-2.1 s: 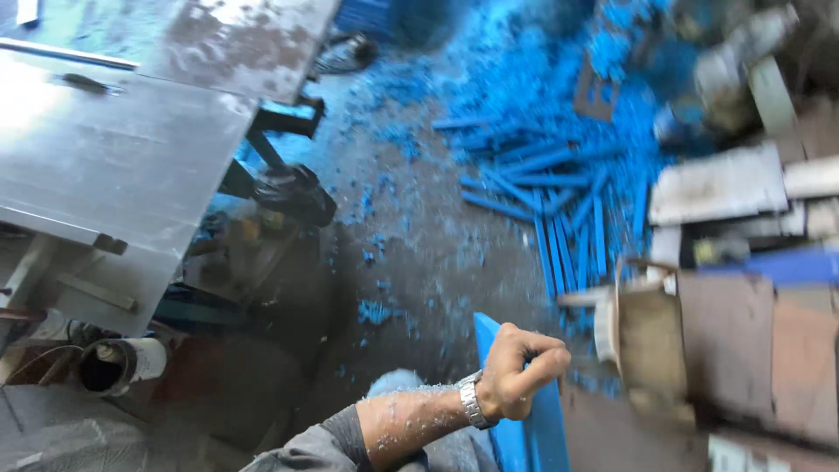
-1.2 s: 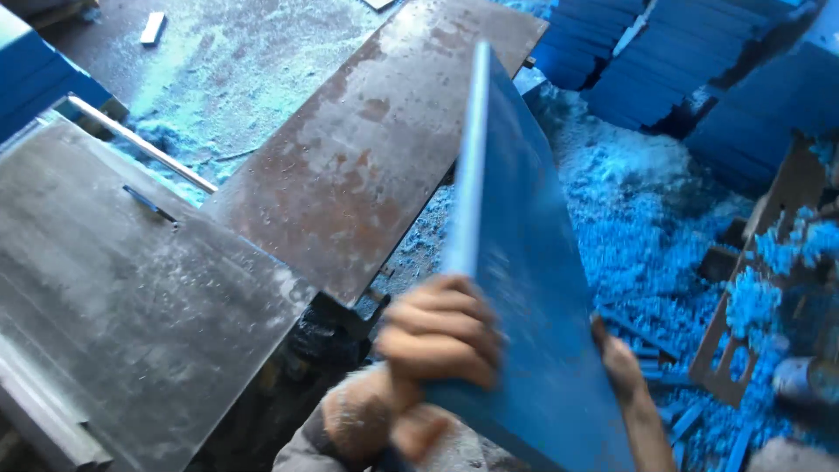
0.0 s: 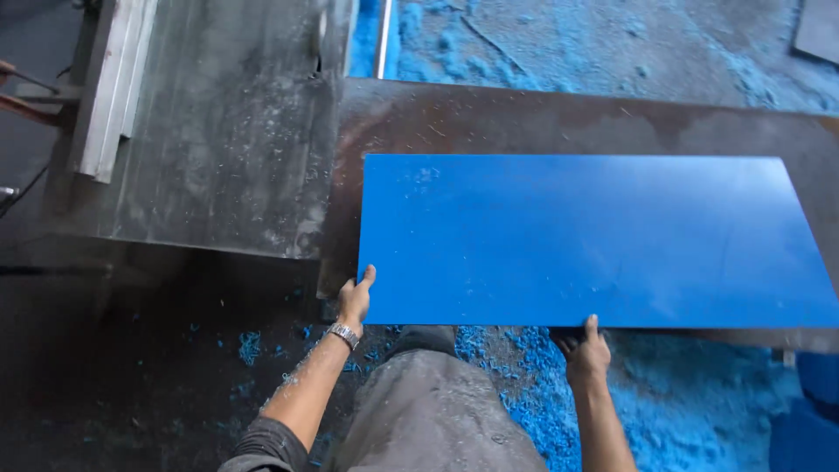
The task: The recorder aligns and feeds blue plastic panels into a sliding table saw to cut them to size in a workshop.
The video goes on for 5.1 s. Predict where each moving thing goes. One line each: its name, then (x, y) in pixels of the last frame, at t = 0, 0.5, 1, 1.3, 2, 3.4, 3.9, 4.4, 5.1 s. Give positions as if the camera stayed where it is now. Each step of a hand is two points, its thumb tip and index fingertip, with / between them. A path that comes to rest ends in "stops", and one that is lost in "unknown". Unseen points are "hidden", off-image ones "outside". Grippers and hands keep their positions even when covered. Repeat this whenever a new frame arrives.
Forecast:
large blue plastic panel: (590, 241) (570, 229) (569, 163) outside stops
rusty metal sliding saw table: (590, 138) (590, 138) (572, 136) (580, 96) outside stops
left hand: (370, 267)/(374, 280) (403, 244)/(398, 246) (440, 231)/(439, 239) (482, 200)/(479, 207) (596, 80)/(634, 35) outside outside outside outside
right hand: (594, 318)/(583, 315) (556, 308)/(550, 314) (550, 218)/(536, 236) (538, 168)/(531, 180) (763, 170)/(746, 176) unknown

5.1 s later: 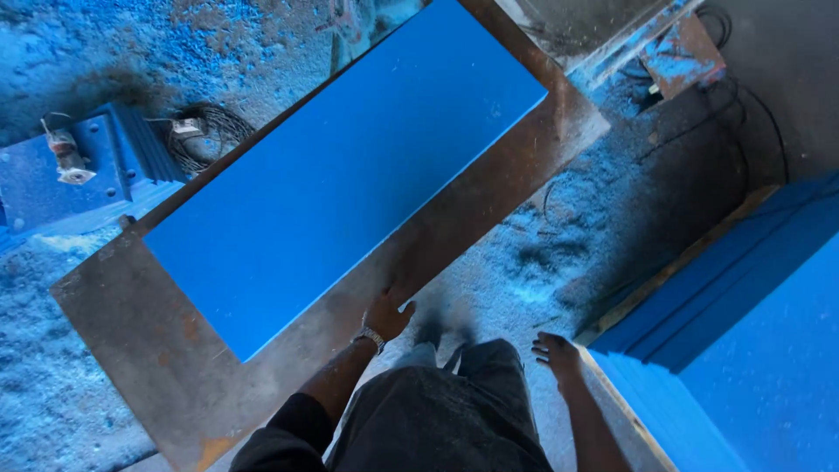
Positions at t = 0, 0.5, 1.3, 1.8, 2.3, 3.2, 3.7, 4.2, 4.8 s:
large blue plastic panel: (347, 177) (347, 177) (392, 163) (373, 183) (438, 141) (470, 55) (466, 87) (476, 78) (468, 87)
left hand: (411, 305)/(402, 286) (390, 257)/(378, 257) (260, 273)/(197, 306) (254, 300)/(211, 321) (319, 244)/(278, 269) (513, 129)/(457, 114) (471, 136)/(441, 125) (363, 204)/(327, 228) (360, 190)/(329, 221)
right hand: (543, 335)/(537, 334) (558, 191)/(558, 191) unknown

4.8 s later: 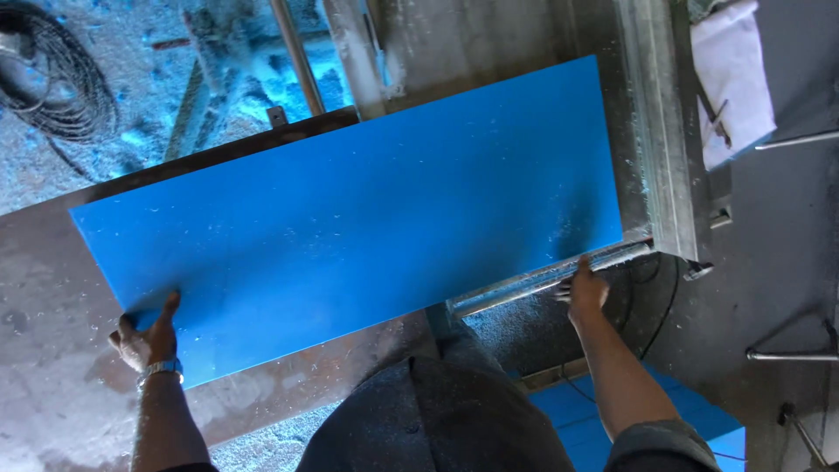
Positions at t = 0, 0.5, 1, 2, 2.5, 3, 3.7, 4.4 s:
large blue plastic panel: (367, 216) (372, 215) (386, 208) (410, 200) (407, 203) (416, 199) (403, 205) (421, 201)
rusty metal sliding saw table: (184, 315) (184, 315) (184, 315) (184, 315) (184, 315) (184, 315) (170, 339) (129, 357)
left hand: (179, 298)/(131, 315) (180, 298)/(138, 310) (212, 293)/(138, 320) (168, 296)/(172, 293) (196, 283)/(181, 296) (254, 310)/(182, 293) (307, 357)/(260, 302) (308, 353)/(261, 300)
right hand: (580, 257)/(569, 270) (588, 227)/(635, 232) (607, 140)/(643, 129) (594, 224)/(610, 222) (602, 215)/(624, 225) (546, 251)/(583, 222) (525, 276)/(529, 214) (514, 281)/(521, 225)

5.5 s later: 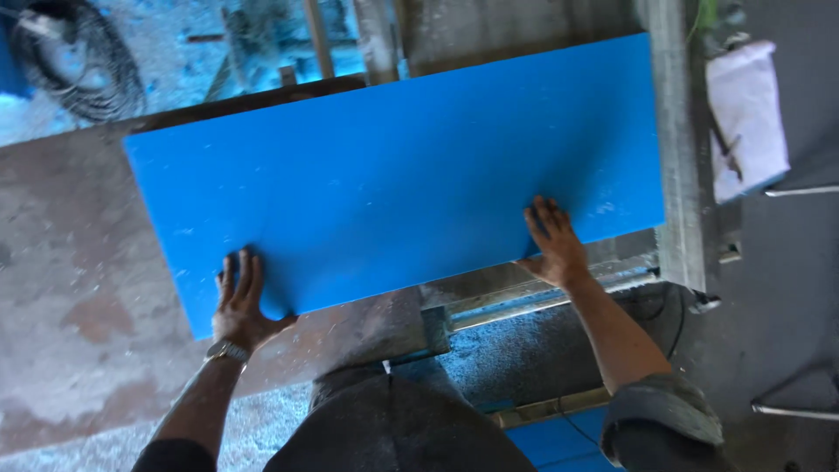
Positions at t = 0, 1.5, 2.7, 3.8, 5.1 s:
large blue plastic panel: (406, 184) (429, 178) (402, 173) (422, 179) (414, 179)
rusty metal sliding saw table: (170, 262) (104, 305) (247, 279) (196, 315) (306, 300)

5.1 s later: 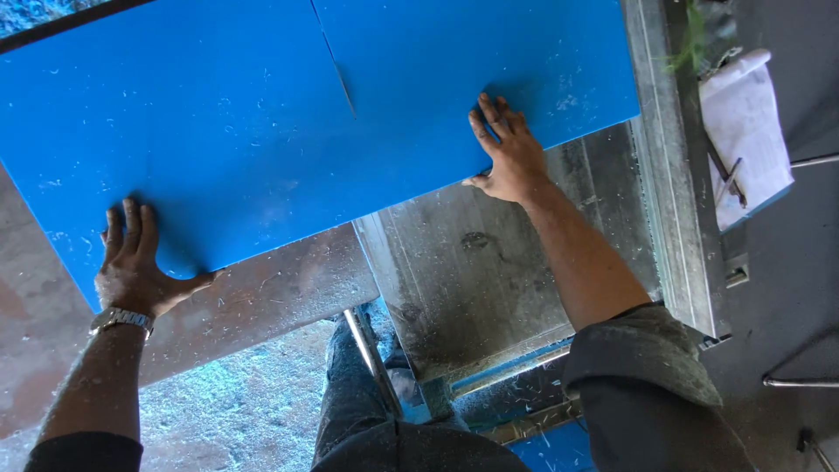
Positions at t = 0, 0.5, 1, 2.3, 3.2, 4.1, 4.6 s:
large blue plastic panel: (334, 98) (347, 105) (354, 112) (146, 126) (120, 134) (139, 118) (139, 83)
cut blue plastic panel piece: hidden hidden hidden (468, 35) outside stops
rusty metal sliding saw table: (131, 223) (74, 240) (77, 251) (61, 228) outside outside outside
left hand: (216, 282)/(142, 206) (218, 280)/(142, 206) (221, 281)/(144, 206) (168, 272)/(91, 196) (166, 267)/(85, 191) outside outside
right hand: (465, 184)/(472, 113) (472, 184)/(475, 112) (472, 183)/(475, 111) (482, 133)/(471, 60) (515, 355)/(535, 337) (212, 305)/(229, 305) (169, 250)/(171, 259)

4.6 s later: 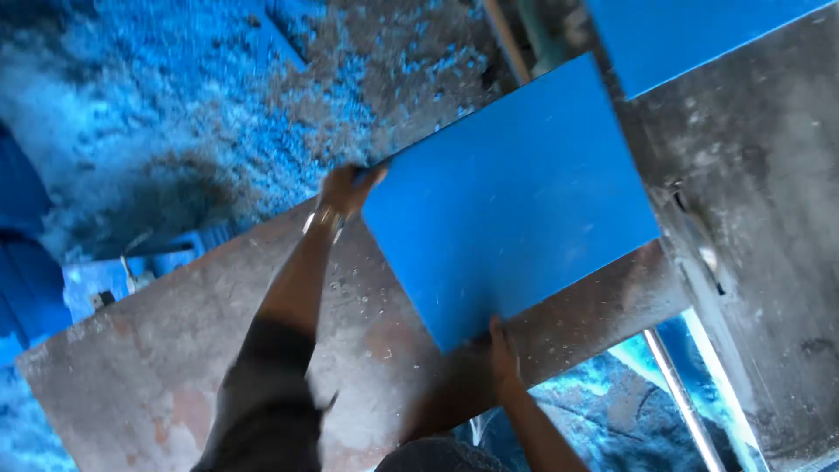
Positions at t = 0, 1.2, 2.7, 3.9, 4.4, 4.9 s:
large blue plastic panel: (511, 203) (557, 320) outside outside stops
cut blue plastic panel piece: (688, 33) (688, 33) (688, 33) (688, 33) (688, 33) outside
left hand: (386, 174)/(371, 182) (426, 345)/(426, 332) (606, 375)/(584, 378) (516, 276)/(510, 277) (558, 19)/(529, 19) outside
right hand: (493, 324)/(478, 331) (618, 444)/(602, 429) (797, 427)/(770, 408) (589, 345)/(591, 324) (521, 254)/(533, 212) (511, 227)/(523, 186)

